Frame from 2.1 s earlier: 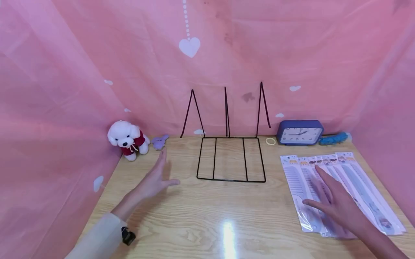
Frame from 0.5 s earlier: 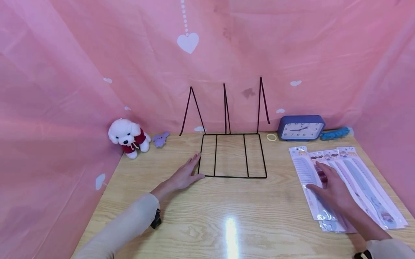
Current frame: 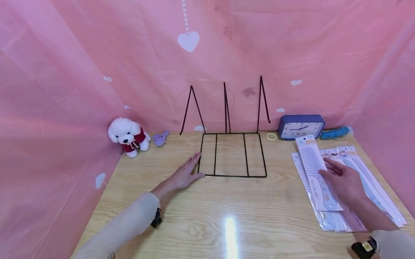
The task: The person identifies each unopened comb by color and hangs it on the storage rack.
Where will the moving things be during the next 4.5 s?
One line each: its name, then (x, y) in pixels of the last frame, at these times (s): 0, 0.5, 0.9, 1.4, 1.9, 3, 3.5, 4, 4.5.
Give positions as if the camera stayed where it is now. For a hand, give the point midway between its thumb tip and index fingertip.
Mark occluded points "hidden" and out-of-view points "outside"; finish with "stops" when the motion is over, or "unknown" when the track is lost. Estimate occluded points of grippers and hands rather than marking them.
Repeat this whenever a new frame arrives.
white comb in clear packet: (318, 173) (322, 160) (309, 148) (287, 159) (279, 161) (262, 121) (260, 113) (257, 110) (257, 110)
right hand: (328, 162) (339, 156) (329, 150) (305, 161) (296, 161) (277, 123) (275, 115) (294, 112) (330, 139)

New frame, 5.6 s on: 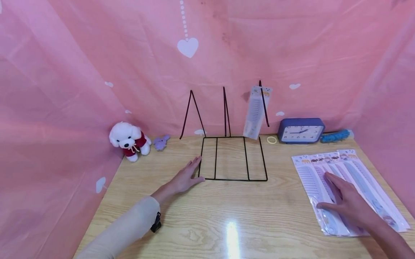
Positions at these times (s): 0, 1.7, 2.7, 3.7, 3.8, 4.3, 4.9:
white comb in clear packet: (316, 193) hidden (303, 156) (283, 145) (278, 142) (260, 128) (257, 121)

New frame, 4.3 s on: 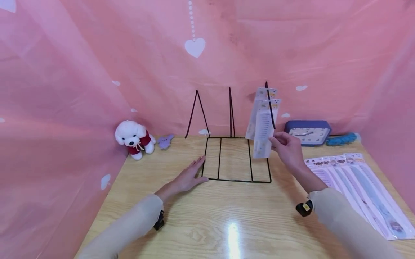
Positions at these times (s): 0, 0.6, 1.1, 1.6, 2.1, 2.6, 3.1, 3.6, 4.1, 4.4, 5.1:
purple comb in clear packet: (326, 182) (326, 182) (326, 182) (326, 182) (326, 182) (326, 182) (344, 200) (344, 198) (348, 193) (357, 185) (356, 160)
right hand: (277, 136) (274, 130) (281, 133) (321, 152) (339, 177) (339, 185) (341, 187) (342, 188) (349, 182) (361, 177) (360, 160)

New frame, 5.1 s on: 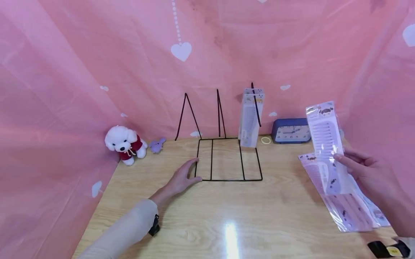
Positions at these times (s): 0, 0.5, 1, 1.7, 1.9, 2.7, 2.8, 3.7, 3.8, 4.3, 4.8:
purple comb in clear packet: (329, 149) (284, 149) (248, 163) (240, 156) (236, 151) (221, 123) (220, 121) stops
right hand: (342, 153) (298, 158) (265, 168) (255, 158) (250, 153) (233, 127) (232, 126) (249, 133) (258, 135) (314, 152) (334, 177)

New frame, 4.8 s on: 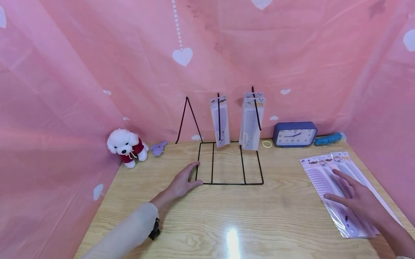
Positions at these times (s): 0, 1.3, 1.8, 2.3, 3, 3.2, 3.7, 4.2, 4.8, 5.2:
purple comb in clear packet: (327, 191) (333, 186) (346, 177) (316, 171) (261, 159) (250, 168) (249, 158) (231, 142) (221, 131) (222, 128)
right hand: (336, 181) (347, 183) (361, 171) unknown

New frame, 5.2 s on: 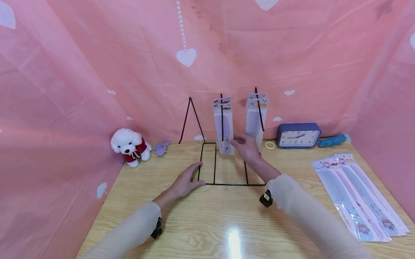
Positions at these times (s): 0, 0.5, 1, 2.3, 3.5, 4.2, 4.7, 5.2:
blue comb in clear packet: (340, 198) (340, 198) (340, 198) (347, 195) (313, 146) (224, 162) (215, 157) (205, 141)
right hand: (238, 138) (264, 148) (322, 158) (355, 185) (329, 151) (244, 163) (232, 156) (218, 145)

